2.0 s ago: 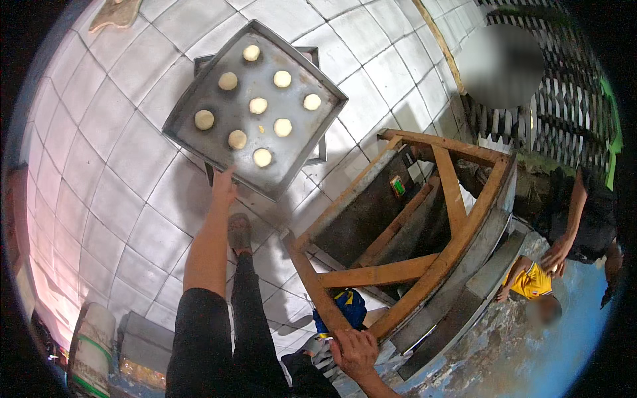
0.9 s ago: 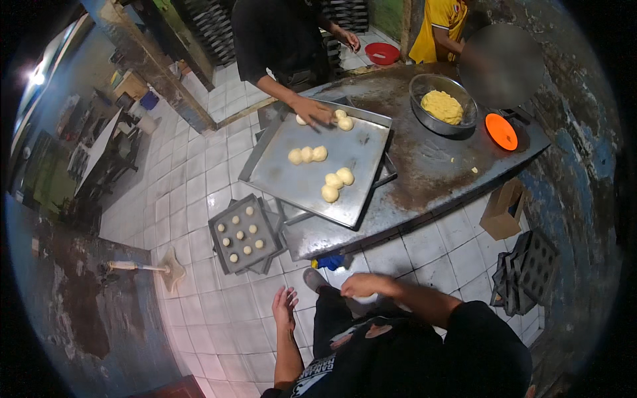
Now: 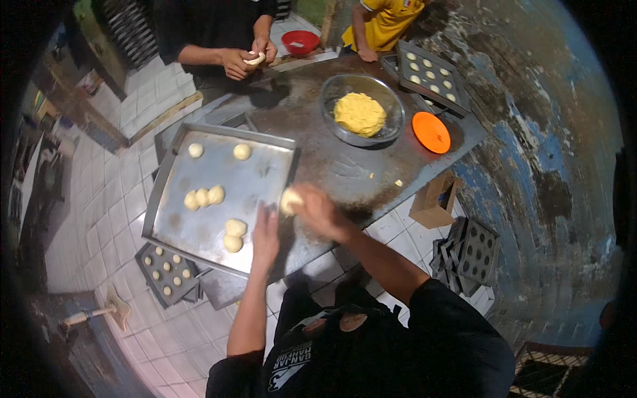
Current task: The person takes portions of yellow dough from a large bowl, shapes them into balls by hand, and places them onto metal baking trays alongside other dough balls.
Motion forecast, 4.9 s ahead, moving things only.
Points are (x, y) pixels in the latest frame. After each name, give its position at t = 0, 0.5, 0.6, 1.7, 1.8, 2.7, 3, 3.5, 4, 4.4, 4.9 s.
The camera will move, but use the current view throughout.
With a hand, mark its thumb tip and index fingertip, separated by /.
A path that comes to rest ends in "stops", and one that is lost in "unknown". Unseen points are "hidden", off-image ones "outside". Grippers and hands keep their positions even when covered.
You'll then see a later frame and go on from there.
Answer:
pale dough ball: (291, 201) (378, 198) (389, 197) (363, 128) (364, 127) (373, 133) (388, 135) (401, 156) (349, 190) (241, 196) (242, 199)
left hand: (273, 215)/(269, 205) (364, 178)/(372, 190) (365, 183)/(362, 184) (373, 130)/(362, 120) (371, 126)/(357, 122) (382, 135)/(368, 127) (393, 139)/(383, 131) (405, 150)/(393, 140) (340, 179)/(330, 173) (253, 240)/(240, 237) (238, 283)/(231, 280)
right hand: (295, 204)/(292, 189) (378, 198)/(372, 189) (390, 188)/(385, 177) (382, 113)/(376, 111) (375, 122)/(372, 114) (385, 126)/(379, 111) (400, 140)/(391, 127) (408, 153)/(394, 136) (347, 173)/(334, 184) (243, 204)/(233, 192) (249, 214)/(231, 209)

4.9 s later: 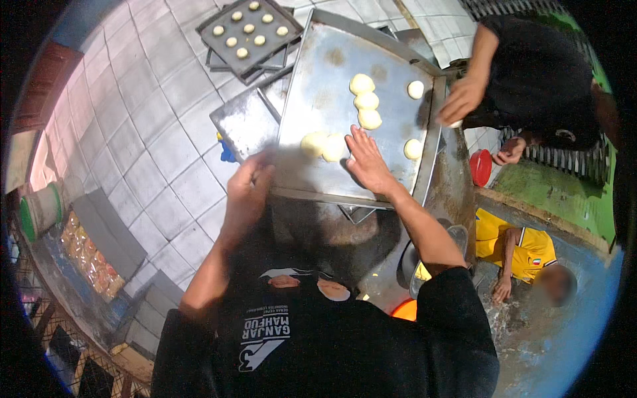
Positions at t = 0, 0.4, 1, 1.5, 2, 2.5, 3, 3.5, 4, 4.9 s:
pale dough ball: (333, 148) (355, 181) (387, 319) (392, 278) (425, 267) (409, 268) (426, 287) (422, 299) (399, 311) (340, 99)
left hand: (269, 167)/(270, 152) (328, 198)/(327, 181) (402, 304)/(395, 304) (388, 286)/(401, 266) (419, 274)/(430, 258) (408, 277)/(412, 264) (428, 289)/(430, 275) (416, 309)/(428, 293) (406, 316)/(411, 299) (265, 162)/(260, 139)
right hand: (346, 161)/(350, 136) (360, 180)/(367, 168) (387, 318)/(391, 306) (425, 271)/(426, 267) (437, 275)/(434, 269) (427, 258)/(429, 254) (431, 292)/(437, 286) (424, 303)/(430, 296) (406, 314)/(418, 298) (327, 104)/(345, 89)

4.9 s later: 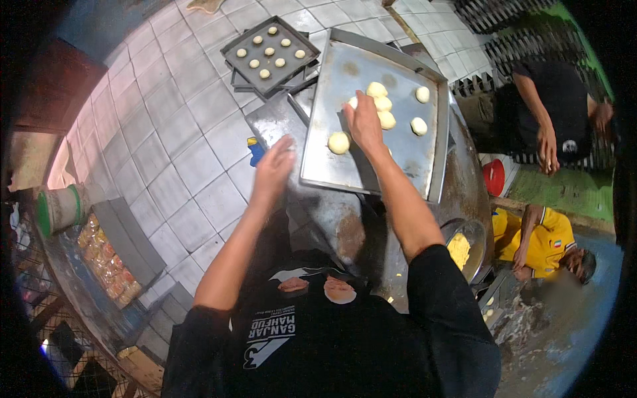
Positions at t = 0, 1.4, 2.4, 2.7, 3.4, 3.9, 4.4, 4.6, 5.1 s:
pale dough ball: (338, 142) (406, 288) (445, 259) (445, 269) (450, 268) (451, 270) (423, 303) (408, 301) (388, 260)
left hand: (294, 153)/(288, 136) (421, 276)/(412, 282) (444, 268)/(450, 254) (444, 271)/(449, 257) (448, 276)/(455, 264) (445, 281)/(452, 267) (427, 305)/(434, 293) (424, 302)/(418, 288) (386, 237)/(396, 229)
right hand: (343, 107)/(357, 95) (403, 292)/(408, 283) (450, 267)/(452, 261) (443, 280)/(452, 273) (457, 272)/(466, 267) (441, 282)/(449, 274) (427, 305)/(441, 294) (432, 303)/(449, 287) (380, 269)/(399, 254)

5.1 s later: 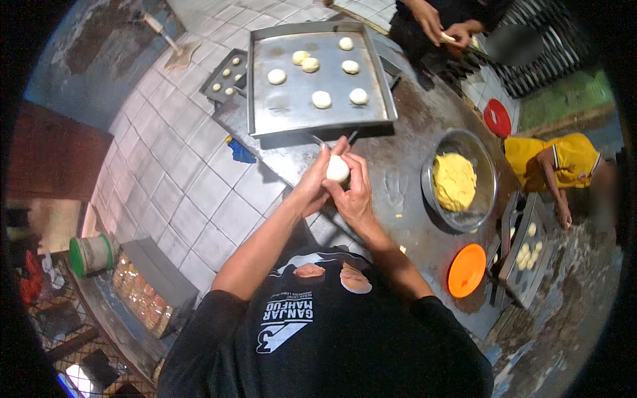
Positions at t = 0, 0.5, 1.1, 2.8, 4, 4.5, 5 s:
pale dough ball: (337, 168) (281, 106) stops
pale dough ball: (310, 65) (310, 65) (312, 65) (445, 178) (423, 239) (362, 157) (278, 44)
left hand: (321, 143)/(345, 145) (250, 116)/(246, 108) (241, 115)/(245, 111) (446, 190)/(447, 175) (430, 241)/(433, 216) (360, 135)/(370, 140) (248, 89)/(239, 78)
right hand: (327, 176)/(343, 155) (278, 111)/(279, 95) (317, 61)/(326, 54) (468, 201)/(468, 195) (428, 237)/(437, 216) (366, 149)/(352, 143) (273, 48)/(285, 42)

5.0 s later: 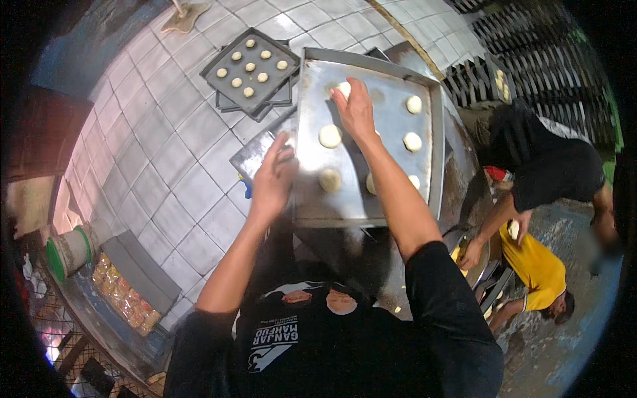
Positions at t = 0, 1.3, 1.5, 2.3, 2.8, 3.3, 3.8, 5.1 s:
shiny metal baking tray: (368, 139) (368, 139) (368, 139) (368, 139) (368, 139) (368, 139) (368, 139) (243, 121)
pale dough ball: (372, 183) (372, 183) (372, 183) (372, 183) (372, 183) (372, 183) hidden (251, 158)
pale dough ball: (330, 136) (330, 136) (330, 136) (330, 136) (330, 136) (330, 136) (330, 136) (187, 136)
pale dough ball: (329, 180) (329, 180) (329, 180) (329, 180) (329, 180) (329, 180) (329, 180) (201, 175)
pale dough ball: (343, 91) (326, 89) (326, 89) (326, 89) (326, 89) (326, 89) (326, 89) (173, 95)
pale dough ball: (414, 104) (414, 104) (413, 103) (407, 104) (407, 104) (407, 104) (407, 104) (274, 57)
left hand: (298, 163)/(282, 134) (261, 181)/(254, 156) (256, 181)/(250, 155) (265, 177)/(258, 155) (255, 243)/(248, 228) (238, 258)/(229, 245) (194, 251)/(192, 247) (177, 186)/(182, 186)
right hand: (332, 90)/(348, 82) (411, 117)/(415, 112) (405, 103)/(416, 92) (413, 140)/(410, 135) (461, 263)/(462, 256) (446, 267)/(448, 264) (359, 165)/(363, 158) (301, 260)/(302, 242)

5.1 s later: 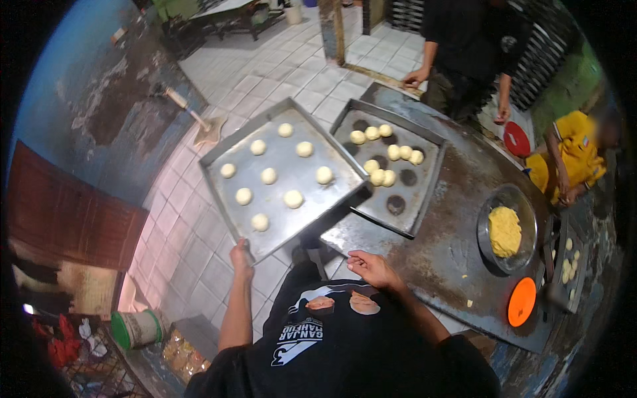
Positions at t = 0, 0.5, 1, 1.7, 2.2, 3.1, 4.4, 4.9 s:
shiny metal baking tray: (281, 177) (210, 178) (266, 150) (276, 157) (276, 157) (276, 157) hidden hidden
pale dough ball: (293, 199) (221, 192) (275, 163) (279, 169) (279, 169) (279, 169) hidden hidden
pale dough ball: (244, 196) (190, 195) (250, 156) (258, 162) (258, 162) (258, 162) hidden hidden
pale dough ball: (260, 222) (203, 213) (255, 171) (261, 176) (261, 176) (261, 176) hidden hidden
pale dough ball: (228, 170) (178, 177) (244, 142) (253, 148) (253, 148) (253, 148) hidden hidden
pale dough ball: (286, 129) (208, 144) (273, 129) (286, 135) (286, 135) (286, 135) hidden hidden
pale dough ball: (388, 178) (388, 178) (388, 178) (388, 178) (388, 178) (388, 178) (474, 302) (481, 249)
left hand: (242, 240)/(246, 240) (198, 235)/(199, 235) (248, 185)/(249, 186) (256, 204)/(257, 206) (254, 234)/(257, 235) (361, 199)/(366, 183) (458, 282)/(455, 273) (482, 261)/(481, 243)
right hand: (351, 266)/(350, 254) (274, 222)/(273, 213) (274, 215)/(281, 208) (275, 217)/(280, 213) (272, 251)/(273, 248) (404, 193)/(402, 185) (475, 295)/(479, 287) (508, 231)/(507, 227)

